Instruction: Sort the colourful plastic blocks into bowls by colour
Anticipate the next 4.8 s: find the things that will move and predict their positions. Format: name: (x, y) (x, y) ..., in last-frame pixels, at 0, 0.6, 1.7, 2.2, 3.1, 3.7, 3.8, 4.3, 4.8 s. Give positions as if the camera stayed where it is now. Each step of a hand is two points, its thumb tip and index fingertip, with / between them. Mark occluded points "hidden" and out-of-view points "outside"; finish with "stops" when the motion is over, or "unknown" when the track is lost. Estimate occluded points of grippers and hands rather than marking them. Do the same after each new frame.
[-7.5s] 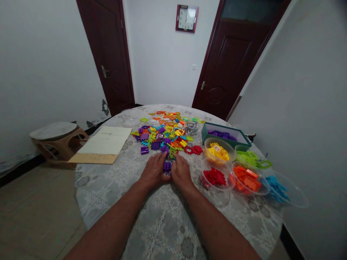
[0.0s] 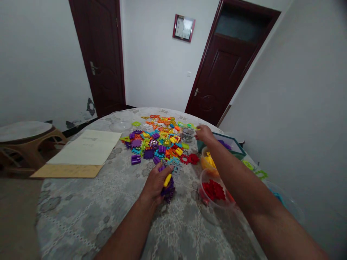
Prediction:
light blue gear piece: (175, 165) (181, 167) (282, 194) hidden hidden hidden hidden hidden hidden
grey ring piece: hidden (185, 176) (185, 176) (185, 176) (181, 173) (179, 172) (180, 172) (189, 131) hidden
yellow block: (168, 181) (173, 185) (173, 184) (175, 188) (175, 188) (176, 194) (176, 195) (171, 183) (169, 181)
purple ridged block: (162, 168) (168, 171) (169, 170) (172, 172) (170, 173) (174, 176) (174, 177) (166, 171) (166, 175)
purple gear piece: (167, 191) (170, 195) (170, 194) (173, 197) (172, 197) (170, 195) (170, 195) stops
left hand: (173, 165)/(166, 161) (182, 170)/(177, 166) (186, 171)/(175, 163) (189, 175)/(181, 169) (183, 172)/(177, 164) (185, 179)/(183, 168) (186, 180)/(184, 168) (177, 166)/(175, 169) (162, 159)/(171, 166)

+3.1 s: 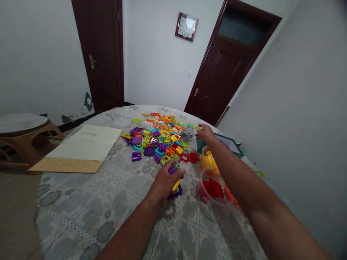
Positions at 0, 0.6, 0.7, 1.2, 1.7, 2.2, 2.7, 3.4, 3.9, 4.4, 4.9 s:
grey ring piece: (183, 171) (180, 169) (181, 169) (191, 130) hidden hidden hidden hidden hidden hidden hidden
yellow block: (176, 185) (177, 191) (177, 192) (172, 180) (171, 178) (174, 174) (177, 177) (216, 156) (219, 155) stops
purple ridged block: (172, 170) (175, 173) (176, 174) (167, 169) (167, 172) (170, 171) (171, 174) (172, 177) (173, 176) (176, 173) (190, 173)
purple gear piece: (173, 194) (172, 192) (172, 192) (170, 190) (169, 190) (171, 189) (173, 189) (172, 189) (175, 187) (226, 141) hidden
left hand: (185, 169)/(178, 161) (186, 177)/(184, 165) (187, 178)/(185, 166) (179, 164)/(177, 167) (164, 156)/(173, 164) (172, 161)/(174, 162) (180, 168)/(180, 166) (174, 163)/(177, 164) (175, 163)/(177, 163) (178, 174)/(177, 162) (191, 175)/(184, 160)
right hand: (195, 131)/(195, 127) (182, 165)/(179, 161) (182, 166)/(180, 163) (192, 132)/(196, 129) (182, 163)/(180, 162) (175, 182)/(174, 173) (179, 185)/(177, 172) (209, 166)/(206, 158) (185, 194)/(177, 191) (230, 146)/(225, 143) (194, 177)/(190, 169)

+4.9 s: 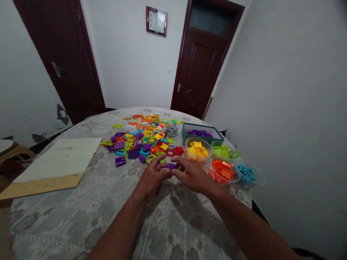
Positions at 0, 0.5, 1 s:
purple ridged block: (171, 167) (180, 160) hidden
left hand: (171, 169)/(166, 156) (166, 164)/(163, 160) (150, 160)/(150, 159)
right hand: (174, 170)/(170, 163) (184, 162)/(180, 158) (185, 152)/(184, 146)

